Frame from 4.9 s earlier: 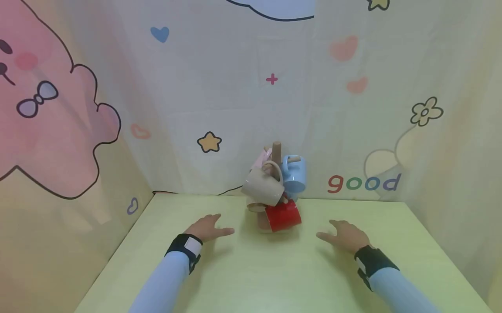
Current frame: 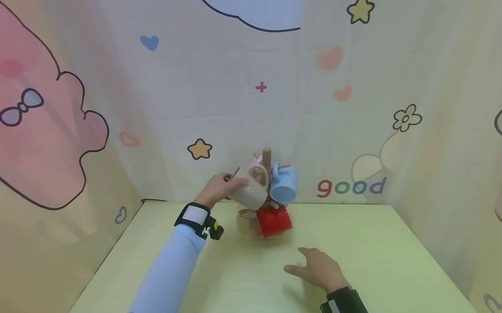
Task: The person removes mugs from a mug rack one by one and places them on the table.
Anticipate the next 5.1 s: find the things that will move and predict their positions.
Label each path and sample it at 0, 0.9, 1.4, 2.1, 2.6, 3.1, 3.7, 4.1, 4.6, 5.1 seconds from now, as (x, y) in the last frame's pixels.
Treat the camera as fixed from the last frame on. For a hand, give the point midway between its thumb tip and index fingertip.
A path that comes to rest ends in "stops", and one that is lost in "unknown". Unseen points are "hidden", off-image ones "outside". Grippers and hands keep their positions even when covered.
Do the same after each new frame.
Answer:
large beige mug: (249, 189) (254, 215) (259, 238) (261, 256) (262, 258) (265, 261) (312, 254) (351, 255) (380, 264) (386, 268)
left hand: (246, 177) (256, 198) (265, 222) (267, 244) (267, 247) (272, 250) (236, 257) (229, 260) stops
right hand: (293, 255) (295, 250) (289, 247) (277, 262) (275, 267) (279, 268) (324, 262) (359, 264) (384, 270) (391, 277)

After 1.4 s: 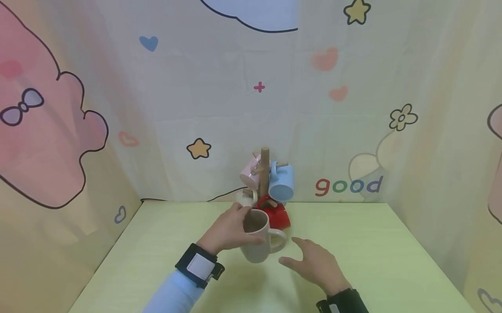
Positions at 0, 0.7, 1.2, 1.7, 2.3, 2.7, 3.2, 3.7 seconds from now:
large beige mug: (257, 236) (259, 254) (260, 256) (264, 258) (310, 251) (348, 251) (376, 261) (382, 264)
left hand: (263, 220) (266, 241) (266, 244) (270, 247) (235, 255) (228, 258) stops
right hand: (288, 244) (276, 259) (273, 264) (277, 266) (322, 259) (356, 261) (381, 266) (388, 273)

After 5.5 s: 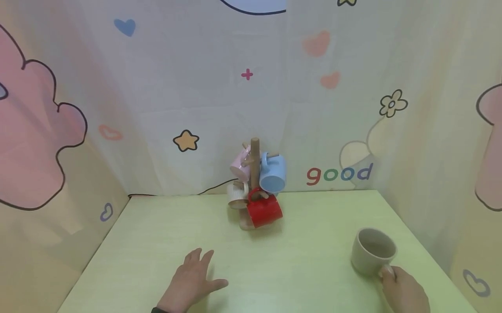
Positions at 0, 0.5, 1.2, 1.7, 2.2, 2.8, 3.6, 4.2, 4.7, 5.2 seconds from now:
pink mug: (242, 163) (242, 163) (242, 163) (242, 163) (242, 163) (250, 157) (248, 167) (246, 175) (242, 179) (242, 184)
left hand: (225, 260) (225, 259) (226, 216) (241, 180) (250, 172) (257, 174) unknown

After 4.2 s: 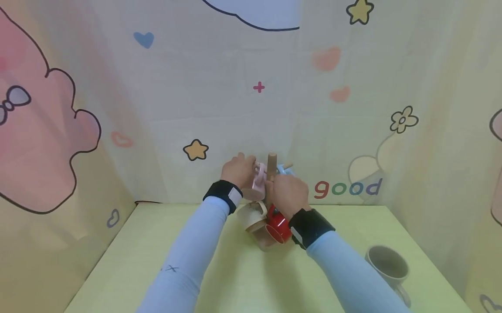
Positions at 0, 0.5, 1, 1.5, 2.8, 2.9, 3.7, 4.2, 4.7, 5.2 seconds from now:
pink mug: (256, 184) (253, 188) (253, 194) (258, 200) (257, 201) (257, 200) (258, 201) (258, 201) (257, 201) (254, 200)
left hand: (256, 168) (250, 172) (248, 176) (253, 181) (246, 183) (246, 183) (252, 185) (252, 186) (250, 186) (247, 184)
right hand: (273, 190) (280, 190) (282, 172) (282, 167) (292, 237) (292, 243) (294, 254) (295, 256) (296, 257) (296, 260)

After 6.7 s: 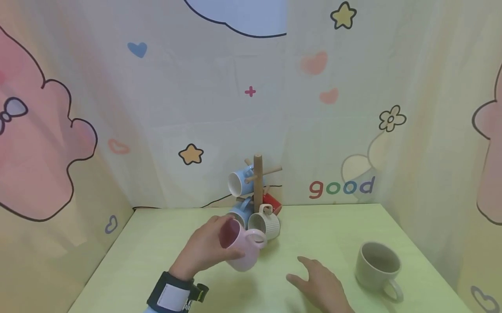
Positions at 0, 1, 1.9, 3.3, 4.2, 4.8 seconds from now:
pink mug: (241, 246) (252, 278) (261, 287) (314, 261) (340, 261) (341, 263)
left hand: (244, 231) (258, 270) (267, 280) (223, 272) (227, 280) (229, 279)
right hand: (293, 260) (271, 283) (270, 295) (323, 269) (345, 270) (347, 273)

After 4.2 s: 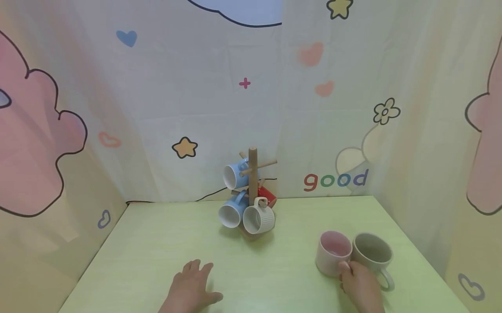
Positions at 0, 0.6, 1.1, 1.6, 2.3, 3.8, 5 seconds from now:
left hand: (223, 273) (224, 272) (225, 269) (231, 252) (255, 225) (263, 214) (263, 215)
right hand: (339, 262) (340, 264) (341, 257) (322, 255) (288, 273) stops

